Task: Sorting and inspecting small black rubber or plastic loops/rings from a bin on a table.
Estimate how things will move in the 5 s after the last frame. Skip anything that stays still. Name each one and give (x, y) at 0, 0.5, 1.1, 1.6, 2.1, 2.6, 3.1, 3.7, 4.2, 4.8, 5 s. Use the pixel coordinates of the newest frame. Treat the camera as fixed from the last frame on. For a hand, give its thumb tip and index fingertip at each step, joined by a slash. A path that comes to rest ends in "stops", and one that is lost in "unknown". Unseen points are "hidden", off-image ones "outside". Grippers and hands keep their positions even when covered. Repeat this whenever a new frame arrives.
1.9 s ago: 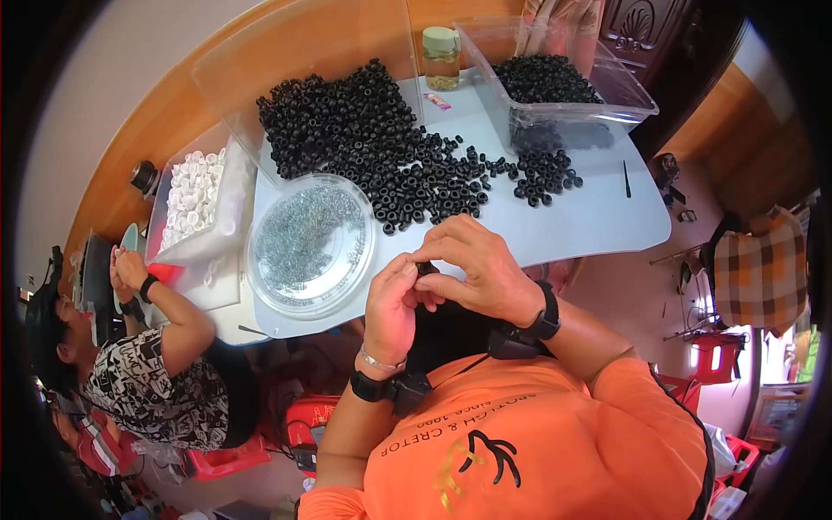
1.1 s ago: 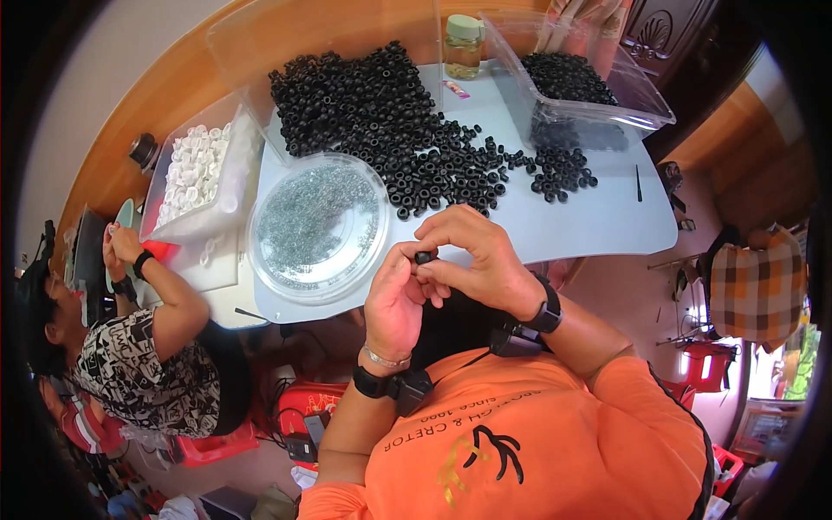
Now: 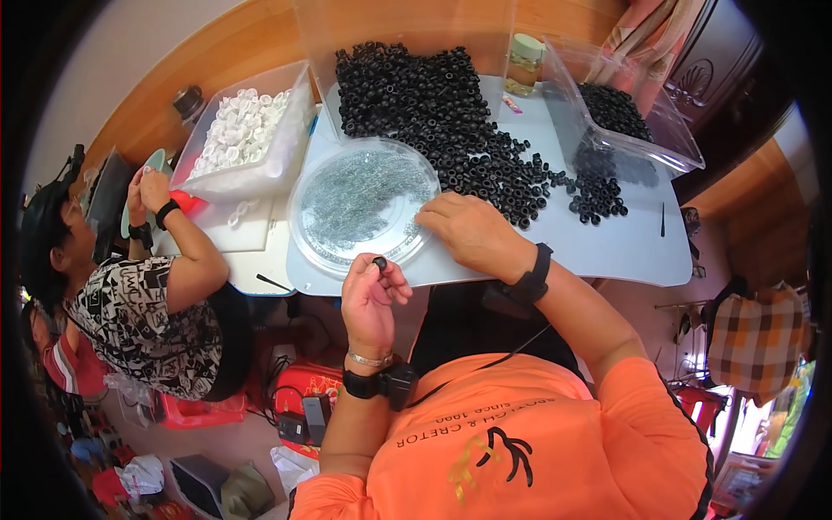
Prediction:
black plastic cap: (380, 263) (399, 260) (400, 261) (405, 217) (397, 228) (397, 237) (413, 254) (411, 247) (431, 254) (451, 256) (474, 258)
round clear plastic bowl of small parts: (364, 208) (384, 204) stops
left hand: (370, 264)/(385, 268) (391, 262)/(404, 265) (390, 260)/(404, 264) (398, 219)/(413, 217) (386, 227)/(401, 229) (386, 238)/(402, 240) (413, 257)/(416, 258) (402, 243)/(414, 249) (423, 252)/(432, 258) (432, 248)/(451, 251) (464, 249)/(477, 259)
right hand: (444, 231)/(425, 220) (431, 231)/(431, 223) (408, 211)/(400, 203) (416, 201)/(409, 193) (413, 223)/(404, 220) (415, 232)/(409, 231) (415, 234)/(424, 253) (442, 222)/(437, 217) (444, 250)/(437, 238) (462, 265)/(457, 245) (496, 274)/(493, 248)

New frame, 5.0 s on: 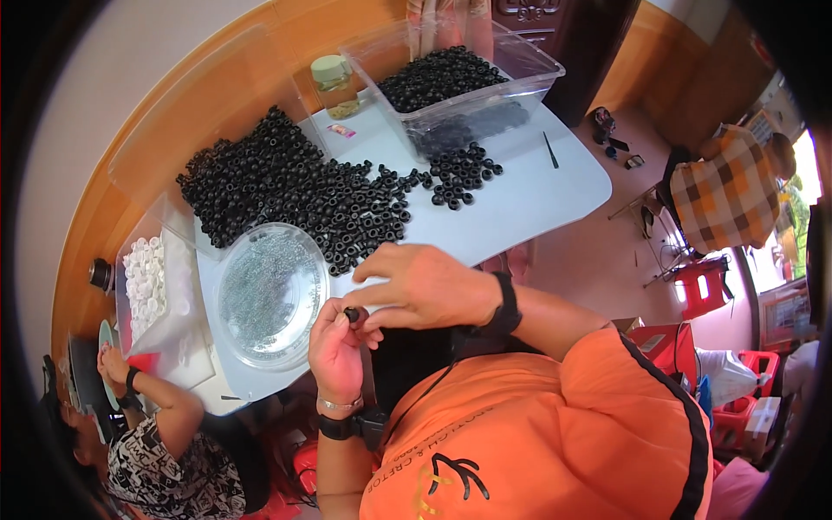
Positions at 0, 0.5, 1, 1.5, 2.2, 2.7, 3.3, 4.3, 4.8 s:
black plastic cap: (352, 313) (372, 281) (375, 283) stops
black plastic ring: hidden hidden hidden hidden (432, 228) (432, 228) (443, 201) hidden hidden
left hand: (337, 311)/(357, 312) (364, 282)/(377, 283) (366, 283)/(379, 283) (367, 283)/(381, 285) stops
right hand: (373, 322)/(357, 300) (442, 180)/(438, 177) (432, 190)/(428, 186) (425, 180)/(419, 179) (418, 191)/(409, 188) (463, 241)/(460, 222) (457, 204)/(454, 198) (416, 224)/(411, 216) (413, 228)/(404, 218)

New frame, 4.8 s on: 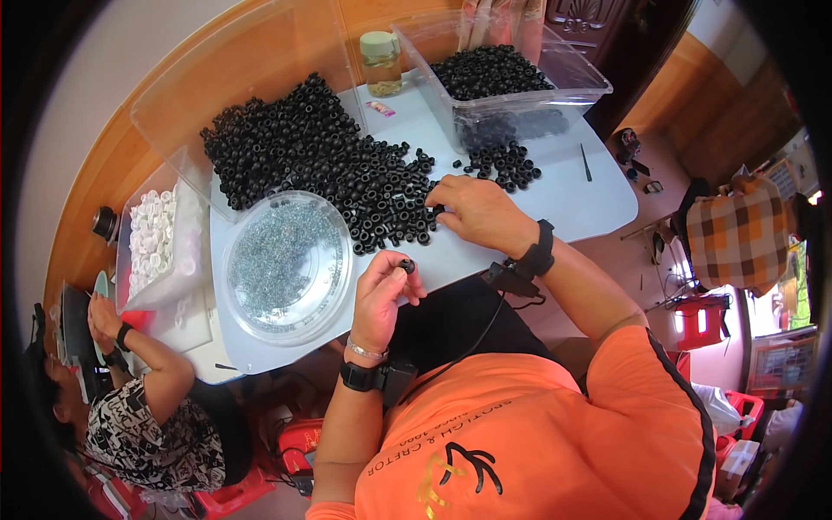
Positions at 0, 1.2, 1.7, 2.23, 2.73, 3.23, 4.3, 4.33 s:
black plastic cap: (407, 266) (407, 262) (408, 285) (383, 312) (385, 306) (386, 303) stops
small black ring insert: hidden (430, 225) (413, 253) (389, 293) (394, 290) stops
left hand: (400, 268)/(411, 270) (403, 267)/(412, 261) (400, 287)/(411, 284) (372, 315)/(386, 313) (375, 308)/(390, 305) (377, 309)/(389, 300) (386, 306)/(396, 301) (386, 305)/(396, 301)
right hand: (444, 217)/(437, 205) (436, 229)/(435, 222) (408, 251)/(397, 248) (397, 298)/(379, 286) (404, 291)/(385, 283) (403, 278)/(395, 274) (403, 287)/(400, 279) (403, 286)/(400, 278)

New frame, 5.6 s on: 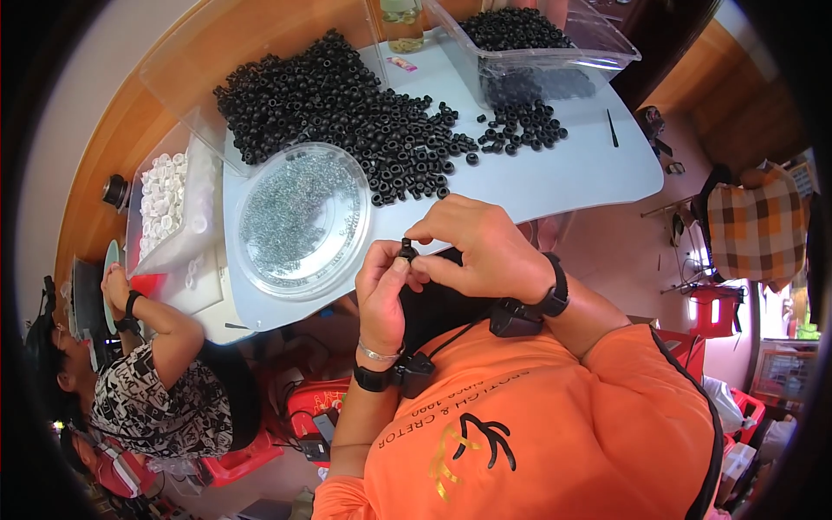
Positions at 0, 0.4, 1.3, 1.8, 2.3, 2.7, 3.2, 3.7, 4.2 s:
black plastic cap: (407, 255) (411, 256) (414, 254) (414, 251) (412, 254) (413, 251) (423, 248) (419, 239) (414, 230)
small black ring insert: (406, 243) (405, 246) (410, 243) (412, 247) (411, 245) (410, 243) (421, 244) (417, 235) (413, 226)
left hand: (402, 258)/(411, 254) (398, 255)/(412, 253) (399, 251)/(421, 255) (402, 248)/(419, 247) (395, 246)/(418, 243) (398, 251)/(423, 252) (405, 249)/(430, 249) (402, 248)/(424, 253) (394, 237)/(428, 242)
right hand: (426, 258)/(423, 240) (423, 261)/(417, 240) (422, 262)/(412, 234) (428, 253)/(412, 234) (422, 259)/(407, 239) (423, 255)/(417, 233) (429, 254)/(427, 236) (425, 259)/(416, 243) (424, 239)/(417, 217)

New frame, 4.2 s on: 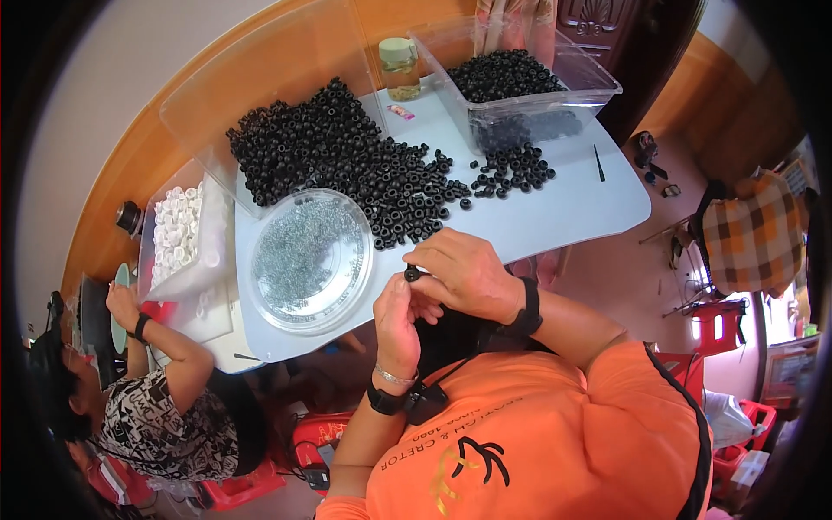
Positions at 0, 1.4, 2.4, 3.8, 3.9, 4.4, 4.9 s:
black plastic cap: (412, 273) (415, 290) (425, 302) hidden hidden hidden hidden
small black ring insert: (411, 269) (412, 287) hidden hidden hidden hidden hidden
left hand: (394, 279)/(425, 284) (402, 290)/(427, 287) (409, 295)/(433, 299) (407, 293)/(427, 296) (412, 293)/(432, 295) (404, 296)/(424, 298) (399, 294)/(419, 296)
right hand: (420, 280)/(414, 262) (418, 301)/(405, 279) (428, 307)/(418, 291) (496, 121)/(492, 102) (461, 165)/(455, 151) (431, 174)/(426, 172) (396, 155)/(395, 155)

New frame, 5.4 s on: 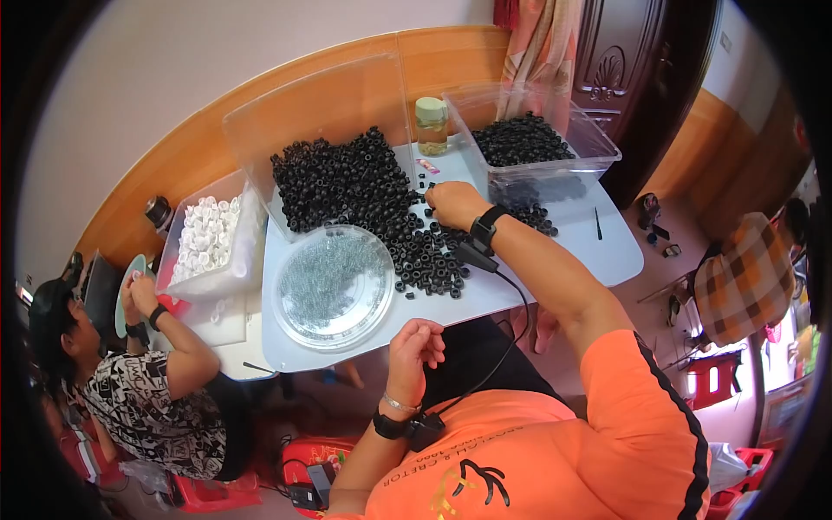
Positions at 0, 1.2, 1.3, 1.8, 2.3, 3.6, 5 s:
black plastic cap: hidden (420, 320) (419, 322) (405, 327) (393, 331) (389, 324) (409, 335)
left hand: (423, 327)/(438, 332) (407, 319)/(424, 312) (405, 321)/(422, 314) (395, 327)/(409, 326) (385, 332)/(397, 332) (380, 326)/(395, 323) (402, 336)/(413, 333)
right hand: (437, 209)/(436, 206) (427, 327)/(417, 307) (422, 329)/(412, 311) (439, 295)/(433, 285) (413, 276)/(411, 271) (391, 314)/(384, 317) (466, 241)/(460, 231)

